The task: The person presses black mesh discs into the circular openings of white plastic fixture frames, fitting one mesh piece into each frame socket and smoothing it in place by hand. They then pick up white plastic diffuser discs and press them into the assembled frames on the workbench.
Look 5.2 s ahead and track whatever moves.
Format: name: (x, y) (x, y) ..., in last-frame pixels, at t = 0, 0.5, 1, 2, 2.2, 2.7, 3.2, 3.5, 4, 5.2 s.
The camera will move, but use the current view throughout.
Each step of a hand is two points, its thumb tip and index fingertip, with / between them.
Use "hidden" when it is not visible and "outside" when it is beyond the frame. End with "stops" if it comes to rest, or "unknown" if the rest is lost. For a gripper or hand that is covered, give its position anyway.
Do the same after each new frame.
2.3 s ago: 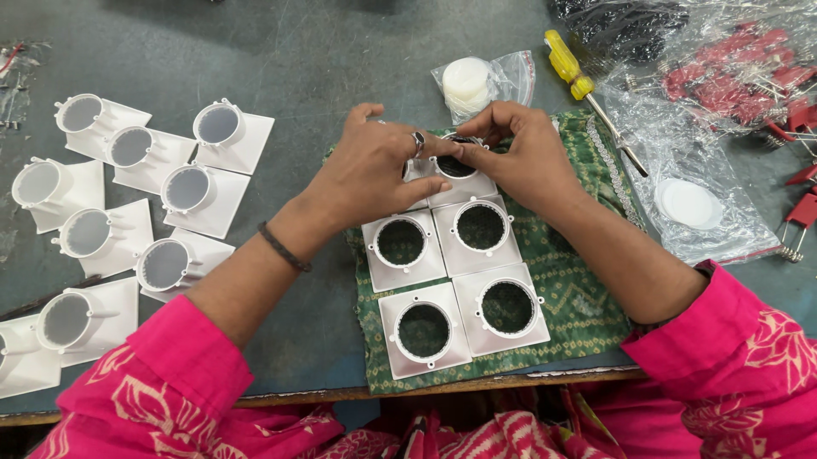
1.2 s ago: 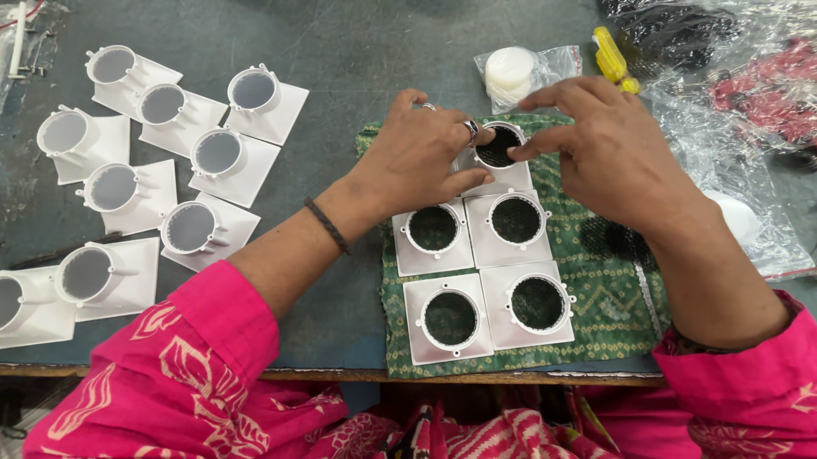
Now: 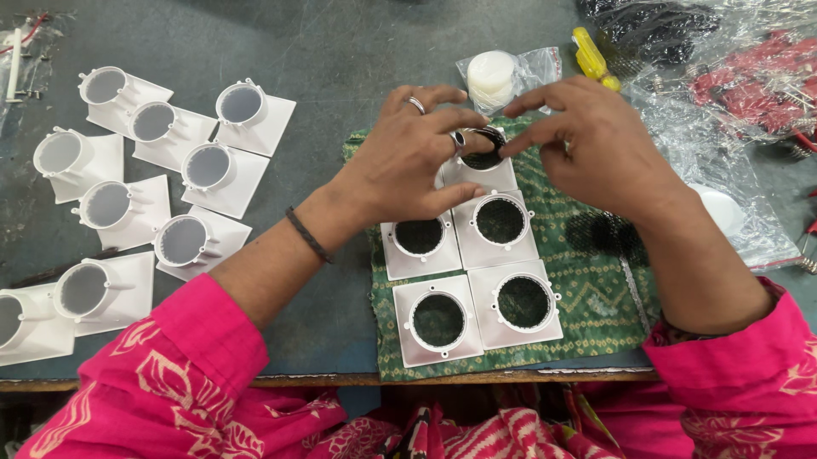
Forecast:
black mesh disc: (481, 147) (483, 147) (480, 148) (489, 122) (489, 124) (485, 131) (486, 116) (494, 115) (488, 118) (477, 138)
left hand: (479, 193)/(485, 147) (460, 175)/(474, 144) (446, 136)/(456, 109) (477, 134)/(483, 104) (477, 132)/(486, 103) (471, 140)/(468, 124) (473, 116)/(470, 129) (479, 128)/(470, 116) (469, 124)/(462, 112) (441, 131)/(451, 118)
right hand: (552, 145)/(508, 151) (519, 145)/(500, 125) (488, 153)/(491, 122) (507, 118)/(496, 100) (507, 118)/(494, 105) (500, 127)/(493, 109) (508, 116)/(502, 98) (517, 113)/(506, 102) (512, 117)/(505, 105) (495, 138)/(495, 125)

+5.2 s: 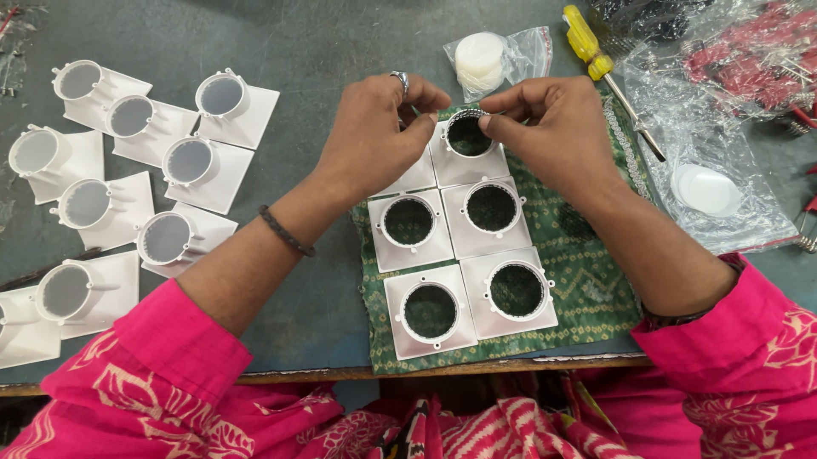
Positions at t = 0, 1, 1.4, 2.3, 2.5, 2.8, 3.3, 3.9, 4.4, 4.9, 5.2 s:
left hand: (429, 116)/(439, 102) (418, 155)/(457, 142) (427, 164)/(456, 147) (445, 175)/(455, 143) (459, 138)/(453, 111) (475, 136)/(452, 113) (463, 112)/(462, 107) (452, 174)/(450, 115) (455, 173)/(444, 119) (451, 173)/(439, 121) (455, 173)/(446, 117)
right hand: (485, 121)/(486, 108) (485, 124)/(486, 108) (486, 128)/(486, 116) (503, 130)/(483, 112) (502, 130)/(487, 103) (500, 129)/(489, 97) (487, 118)/(483, 93) (483, 107)/(482, 95) (476, 115)/(476, 105) (473, 117)/(471, 107) (471, 121)/(471, 109)

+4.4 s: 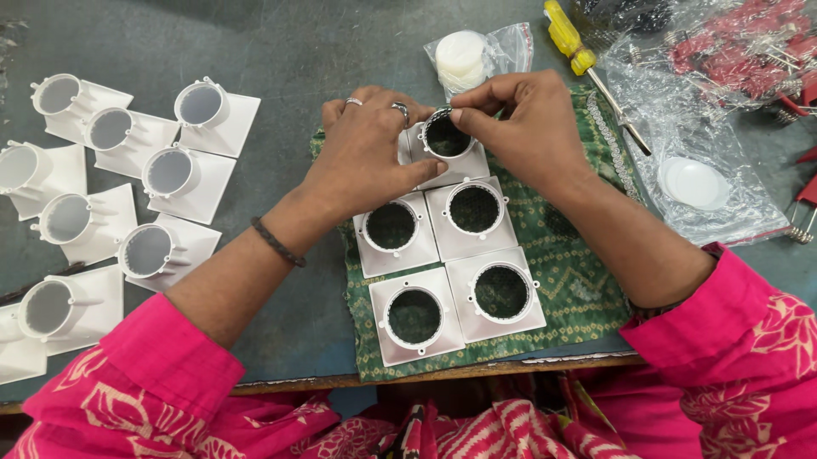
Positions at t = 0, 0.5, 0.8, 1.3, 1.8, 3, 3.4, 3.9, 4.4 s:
left hand: (440, 174)/(427, 119) (436, 174)/(422, 122) (439, 174)/(428, 118) (437, 173)/(432, 144) (438, 173)/(434, 142) (445, 166)/(442, 142) (450, 167)/(439, 143) (449, 168)/(449, 136) (451, 183)/(446, 149)
right hand: (458, 115)/(458, 104) (456, 117)/(453, 107) (453, 121)/(453, 108) (453, 122)/(452, 108) (455, 126)/(453, 107) (518, 140)/(472, 123) (526, 128)/(481, 117) (541, 111)/(492, 106) (589, 75)/(534, 49)

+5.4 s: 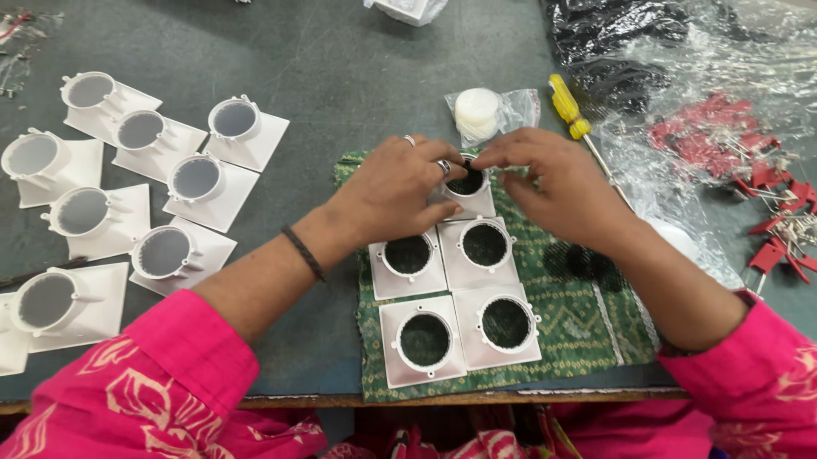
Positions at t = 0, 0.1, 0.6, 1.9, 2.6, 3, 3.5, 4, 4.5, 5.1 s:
white square plastic fixture frame: (465, 189) (465, 189) (466, 187) (504, 153) (496, 164) (482, 184) (479, 187) (479, 187) (472, 188) (465, 189)
black mesh disc: (465, 177) (465, 178) (467, 176) (508, 155) (503, 160) (486, 176) (492, 177) (482, 180) (471, 181) (461, 178)
left hand: (457, 213)/(461, 181) (455, 211)/(461, 180) (452, 191)/(459, 179) (503, 193)/(500, 162) (490, 193)/(481, 177) (486, 209)/(475, 194) (484, 207)/(490, 133) (476, 212)/(497, 132) (467, 214)/(486, 142) (458, 215)/(476, 144)
right hand: (507, 181)/(479, 163) (500, 182)/(473, 161) (504, 184)/(476, 160) (548, 144)/(516, 117) (530, 158)/(504, 126) (516, 182)/(500, 151) (514, 173)/(508, 155) (502, 173)/(497, 163) (490, 173)/(483, 165) (477, 173)/(483, 166)

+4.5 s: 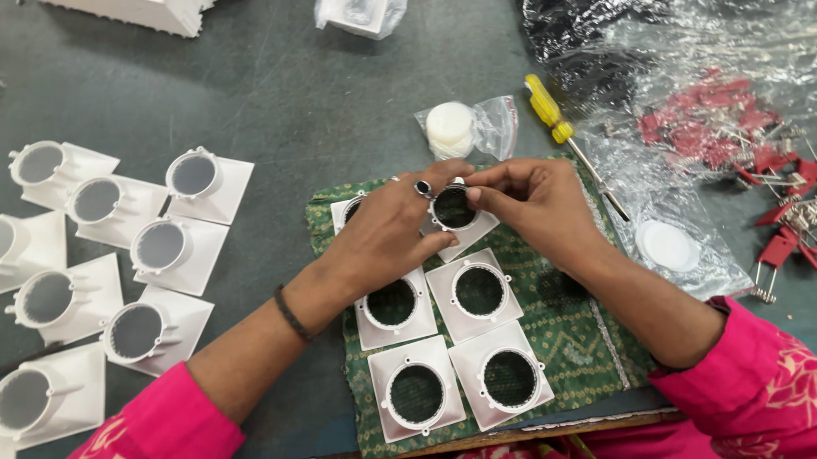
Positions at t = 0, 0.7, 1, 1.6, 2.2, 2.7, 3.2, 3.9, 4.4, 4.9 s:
white square plastic fixture frame: (456, 217) (453, 217) (454, 216) (452, 217) (463, 211) (425, 141) (481, 211) stops
black mesh disc: (456, 201) (444, 205) (447, 210) (450, 207) (461, 206) (465, 215) (562, 183) stops
black mesh disc: hidden hidden hidden hidden hidden hidden hidden (566, 210) (499, 184) (489, 194)
left hand: (454, 243)/(465, 167) (445, 245)/(454, 171) (444, 244)/(451, 187) (453, 245)/(433, 220) (476, 244)/(457, 171) (441, 173)/(415, 88) (486, 239)/(486, 174) (456, 243)/(466, 176) (464, 243)/(464, 189) (463, 248)/(460, 191)
right hand: (474, 194)/(467, 184) (459, 199)/(465, 191) (464, 200)/(463, 188) (466, 197)/(468, 188) (512, 162)/(509, 157) (470, 241)/(456, 188) (599, 243)/(585, 203) (586, 205)/(572, 201) (516, 176)/(507, 158) (511, 199)/(503, 170)

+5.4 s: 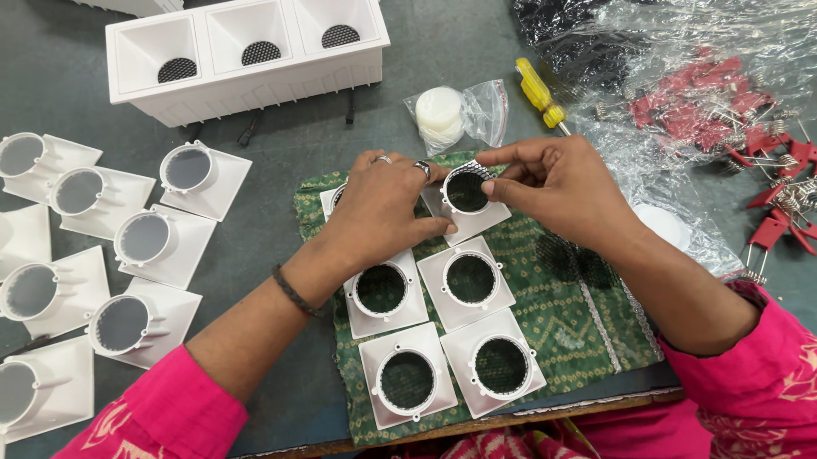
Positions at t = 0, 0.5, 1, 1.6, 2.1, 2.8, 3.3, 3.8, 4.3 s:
left hand: (450, 234)/(451, 178) (451, 233)/(453, 179) (451, 233)/(449, 180) (454, 241)/(467, 180) (459, 242)/(463, 181) (468, 232)/(468, 160) (391, 158)/(415, 151) (449, 405)/(472, 387) (359, 345)/(386, 352)
right hand: (490, 190)/(480, 163) (489, 192)/(479, 166) (488, 194)/(477, 168) (487, 195)/(478, 173) (541, 152)/(510, 150) (549, 173)/(503, 180) (680, 73)/(646, 69) (687, 164)/(665, 161) (640, 246)/(630, 194)

